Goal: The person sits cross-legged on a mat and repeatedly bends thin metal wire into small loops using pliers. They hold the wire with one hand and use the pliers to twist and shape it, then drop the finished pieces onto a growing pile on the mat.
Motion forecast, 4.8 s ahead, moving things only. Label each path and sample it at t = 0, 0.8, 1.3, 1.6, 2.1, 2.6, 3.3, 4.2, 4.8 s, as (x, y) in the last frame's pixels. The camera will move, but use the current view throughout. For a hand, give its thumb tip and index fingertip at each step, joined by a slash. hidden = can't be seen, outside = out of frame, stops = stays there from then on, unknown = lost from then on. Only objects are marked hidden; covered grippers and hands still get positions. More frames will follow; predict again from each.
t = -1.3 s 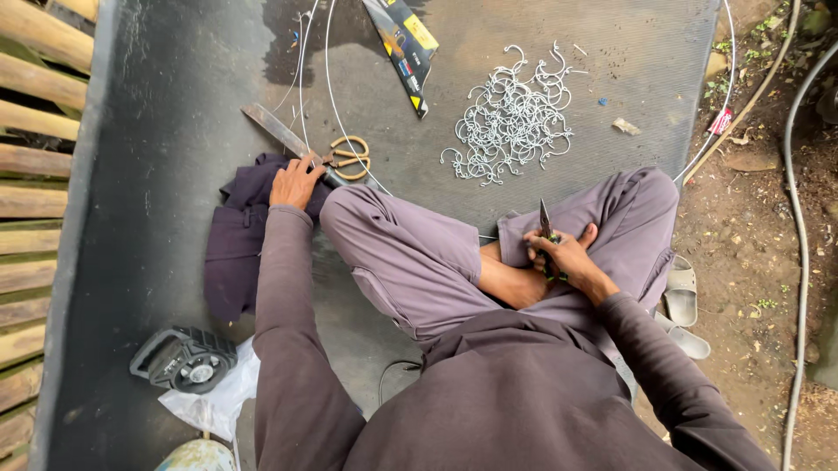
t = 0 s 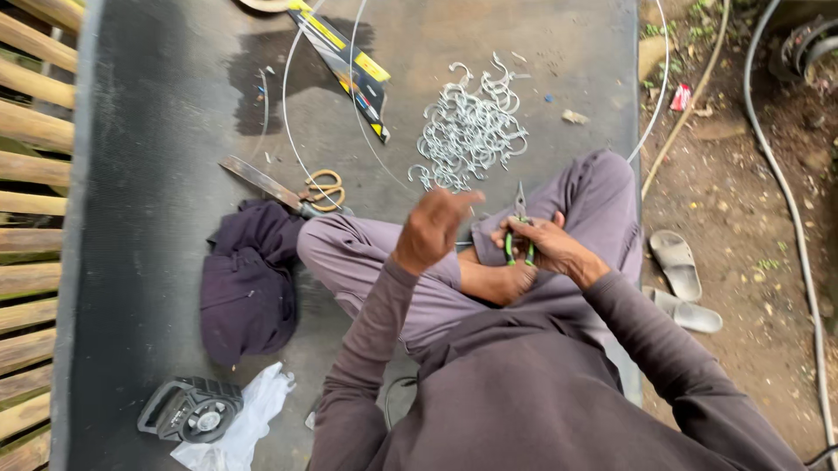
green and black needle-nose pliers: (520, 226) (523, 252) (525, 251) (534, 253) (557, 225) (558, 172) (548, 144) (534, 147) (514, 152)
long thin metal wire: (367, 141) (401, 145) (400, 145) (402, 135) (396, 117) (394, 116) (400, 108) (394, 119) (394, 121)
left hand: (462, 211)/(477, 196) (489, 193)/(484, 184) (493, 194)/(487, 183) (480, 184)/(475, 178) (475, 148)/(463, 148) (499, 124)/(483, 132) (505, 103)/(490, 140) (476, 126)/(475, 119) (479, 144)/(475, 134)
right hand: (506, 211)/(492, 224) (536, 270)/(517, 286) (538, 266)/(522, 285) (543, 267)/(540, 289) (540, 271)/(560, 257) (553, 161)/(566, 153) (552, 112)/(563, 120) (534, 151)/(545, 133) (501, 160)/(528, 148)

